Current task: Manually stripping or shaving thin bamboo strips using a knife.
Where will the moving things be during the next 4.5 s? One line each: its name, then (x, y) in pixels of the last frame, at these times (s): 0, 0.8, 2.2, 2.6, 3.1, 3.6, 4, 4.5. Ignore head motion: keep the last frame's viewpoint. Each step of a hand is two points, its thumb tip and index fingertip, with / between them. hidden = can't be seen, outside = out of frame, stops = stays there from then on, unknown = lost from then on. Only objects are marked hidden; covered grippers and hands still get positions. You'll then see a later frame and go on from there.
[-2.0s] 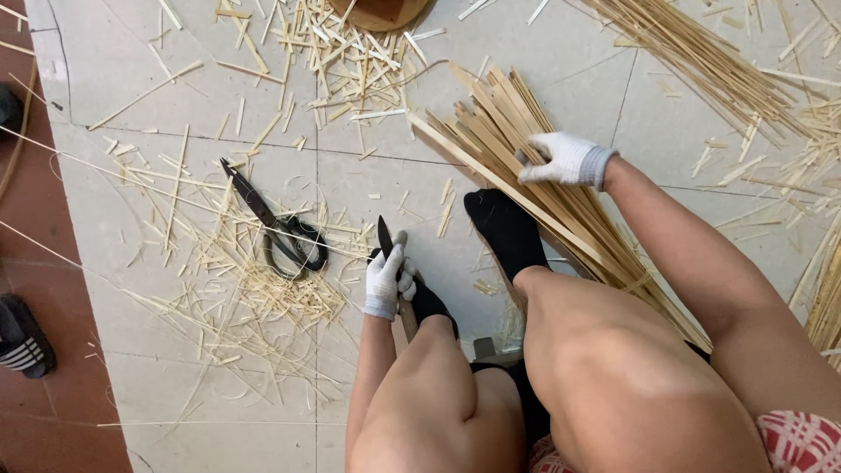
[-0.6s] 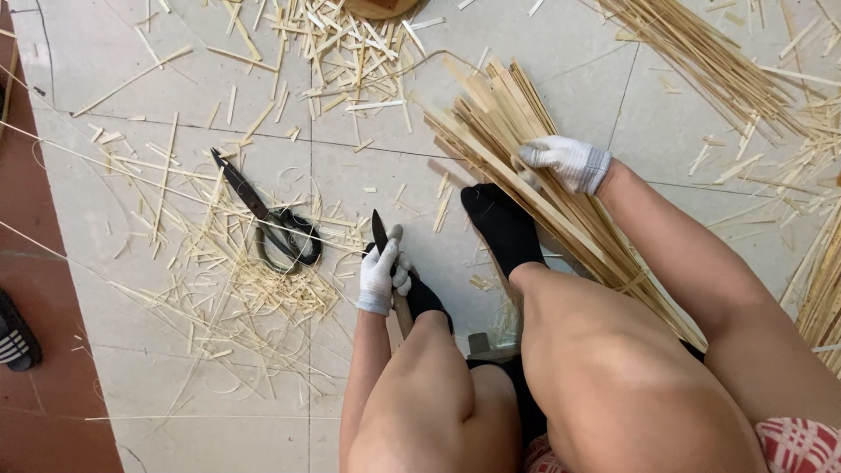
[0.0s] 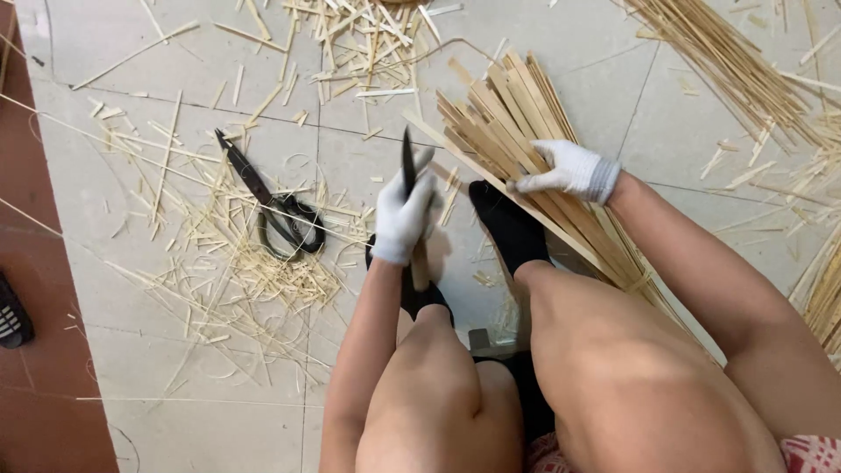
knife with wooden handle: (414, 210) (433, 182) (434, 188) (450, 181) (435, 187) (434, 177) (434, 178) (434, 186)
left hand: (430, 176)/(429, 152) (459, 161)/(445, 139) (448, 153)/(441, 137) (468, 155)/(465, 149) (461, 159)/(445, 150) (461, 163)/(438, 159) (463, 162)/(442, 158) (458, 155)/(444, 148)
right hand: (518, 187)/(512, 155) (525, 175)/(523, 148) (523, 185)/(512, 162) (522, 196)/(498, 185) (503, 189)/(482, 172) (485, 138)/(469, 108) (502, 137)/(491, 128) (527, 196)/(518, 176)

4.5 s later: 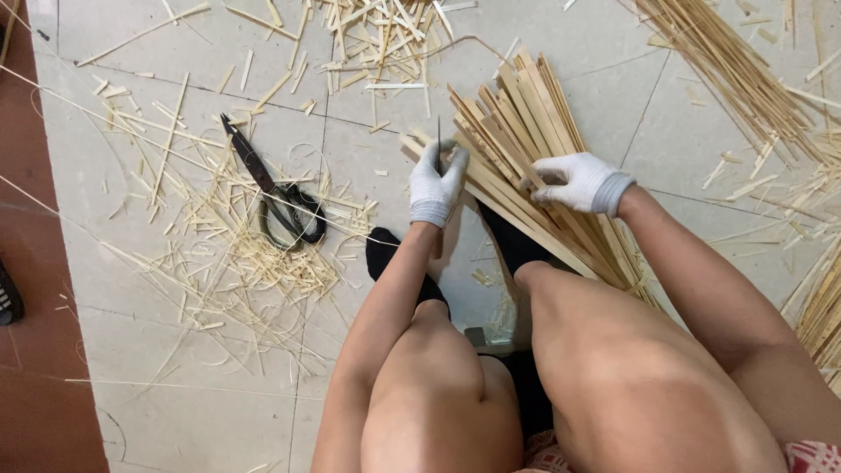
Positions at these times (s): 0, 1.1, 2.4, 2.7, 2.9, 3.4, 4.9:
knife with wooden handle: (439, 181) (35, 211) (225, 364) (231, 352) (228, 334) (345, 288) (416, 342)
long greenish bamboo strip: hidden (249, 161) (392, 211) (397, 192) (549, 83) outside (524, 21)
left hand: (466, 152)/(452, 144) outside (183, 353)/(198, 356) (190, 342)/(203, 340) (185, 325)/(200, 317) (298, 252)/(338, 215) (417, 359)/(436, 245)
right hand: (532, 197)/(524, 177) (533, 162)/(530, 164) (593, 90)/(597, 56) (615, 54)/(609, 24) (787, 26)/outside (510, 193)/(511, 186) (465, 275)/(434, 218)

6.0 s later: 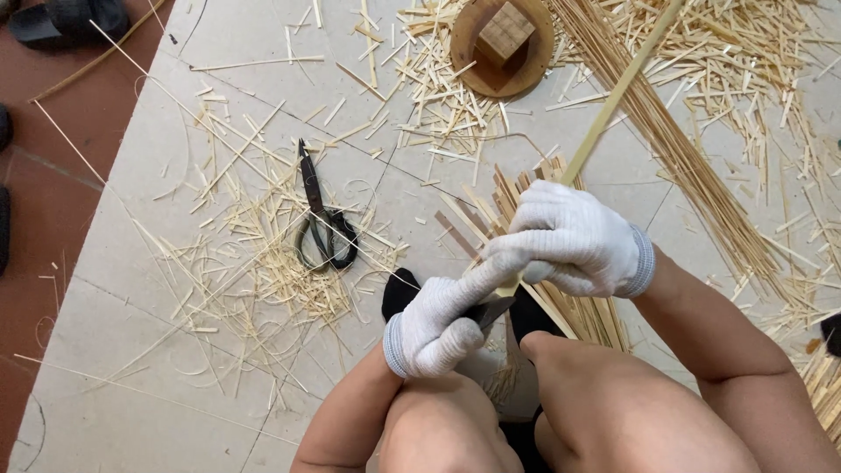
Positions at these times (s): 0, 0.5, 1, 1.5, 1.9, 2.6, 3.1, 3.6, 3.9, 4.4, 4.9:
knife with wooden handle: (473, 319) (474, 312) (410, 373) (326, 422) (297, 426) (419, 345) (416, 328) (435, 268) (429, 276) (448, 269) (443, 273)
long greenish bamboo strip: (605, 116) (606, 116) (558, 185) (520, 225) (492, 239) (449, 314) (406, 341) (257, 200) (391, 133) (414, 115) (398, 172)
thin pale split bamboo strip: hidden hidden hidden hidden hidden hidden hidden hidden (514, 112) (469, 126) (404, 199)
left hand: (476, 331)/(513, 254) (473, 315)/(507, 272) (430, 378)/(451, 317) (408, 372)/(404, 338) (408, 367)/(400, 343) (415, 353)/(434, 322) (418, 312)/(439, 293) (453, 239)/(453, 209) (442, 235)/(455, 219) (458, 231)/(473, 214) (459, 242)/(457, 218)
right hand: (521, 282)/(492, 251) (506, 289)/(480, 253) (549, 169)/(538, 155) (571, 134)/(567, 122) (560, 171)/(550, 157) (523, 202)/(507, 193) (512, 217)/(495, 202) (495, 232)/(476, 211) (563, 205)/(541, 206) (491, 243)/(476, 246) (516, 243)/(509, 234)

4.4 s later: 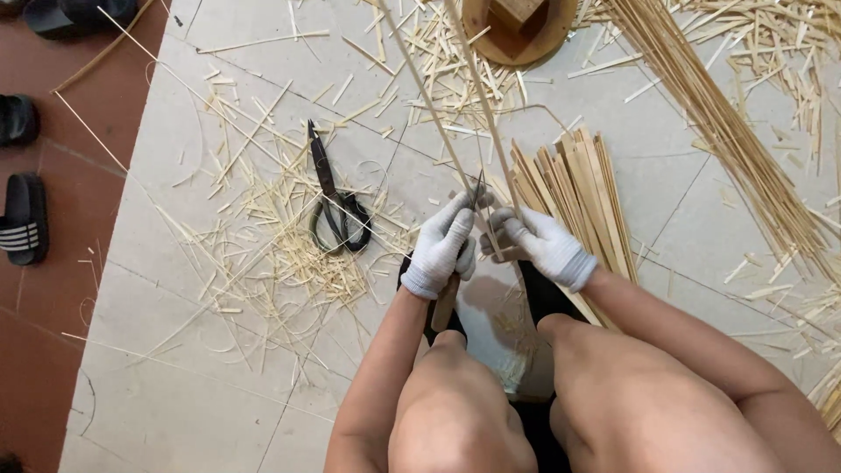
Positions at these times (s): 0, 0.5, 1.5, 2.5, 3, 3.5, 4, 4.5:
knife with wooden handle: (459, 252) (455, 255) (423, 239) (279, 205) (172, 264) (441, 233) stops
long greenish bamboo strip: (420, 89) (407, 151) (409, 194) (449, 190) (507, 141) (401, 124) (395, 165) (374, 165)
thin pale split bamboo strip: (481, 99) (412, 179) (407, 208) (453, 201) (503, 107) (440, 110) (464, 117) (497, 113)
left hand: (468, 213)/(485, 194) (471, 224)/(469, 198) (437, 217)/(404, 188) (287, 194)/(266, 157) (142, 214)/(142, 211) (467, 200)/(456, 188) (467, 200)/(468, 205) (453, 198)/(457, 205)
right hand: (505, 224)/(489, 226) (531, 223)/(524, 213) (538, 220)/(535, 210) (633, 213)/(621, 196) (682, 205)/(673, 202) (523, 213)/(516, 209) (504, 210)/(502, 208) (510, 190)/(505, 194)

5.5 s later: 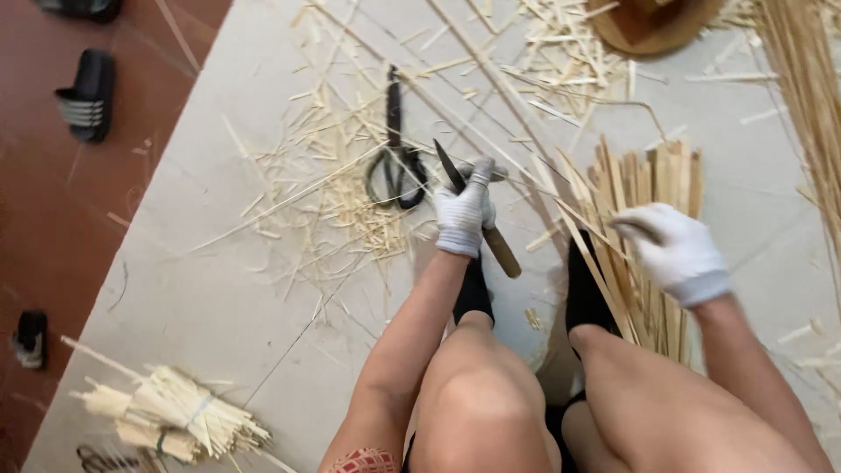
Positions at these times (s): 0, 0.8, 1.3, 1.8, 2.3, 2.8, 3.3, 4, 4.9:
knife with wooden handle: (476, 208) (375, 176) (400, 237) (457, 252) (471, 220) (461, 221) (499, 265) (544, 299) (537, 303)
long greenish bamboo strip: (473, 131) (505, 147) (505, 147) (474, 126) (534, 202) (605, 185) (824, 179) (838, 157) (829, 163)
left hand: (484, 160)/(482, 171) (351, 130)/(355, 116) (377, 170)/(402, 176) (455, 206)/(476, 197) (463, 174)/(488, 181) (440, 191)/(484, 170) (491, 256)/(535, 200) (543, 303)/(580, 256) (538, 313)/(569, 284)

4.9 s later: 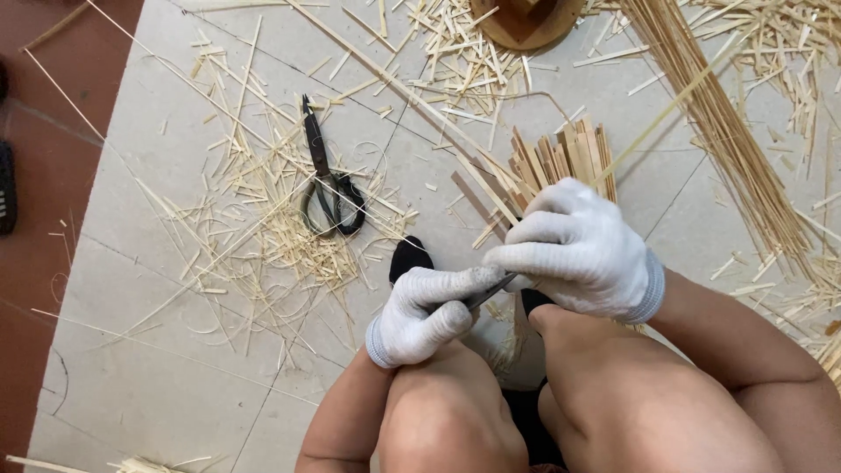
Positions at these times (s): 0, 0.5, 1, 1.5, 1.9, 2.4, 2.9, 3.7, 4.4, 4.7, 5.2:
knife with wooden handle: (467, 305) (442, 341) (458, 329) (448, 341) (438, 323) (407, 297) (398, 304) (482, 246) (362, 206) (386, 228) (434, 271)
long greenish bamboo strip: (650, 127) (637, 169) (557, 247) (551, 242) (511, 261) (452, 280) (373, 318) (305, 164) (397, 204) (412, 203) (450, 200)
left hand: (468, 314)/(492, 279) (439, 368)/(465, 319) (454, 352)/(472, 313) (449, 380)/(448, 354) (446, 347)/(441, 331) (422, 314)/(432, 282) (399, 311)/(424, 273) (500, 204)/(513, 204) (327, 177)/(373, 146) (446, 202)/(455, 177) (432, 261)/(459, 207)
right hand: (513, 284)/(492, 257) (559, 232)/(532, 217) (548, 241)/(527, 216) (565, 220)/(541, 197) (543, 217)/(518, 194) (543, 208)/(525, 191) (561, 184)/(540, 165) (571, 196)/(549, 174) (737, 183)/(715, 153) (447, 299)/(394, 265) (518, 220)/(496, 208)

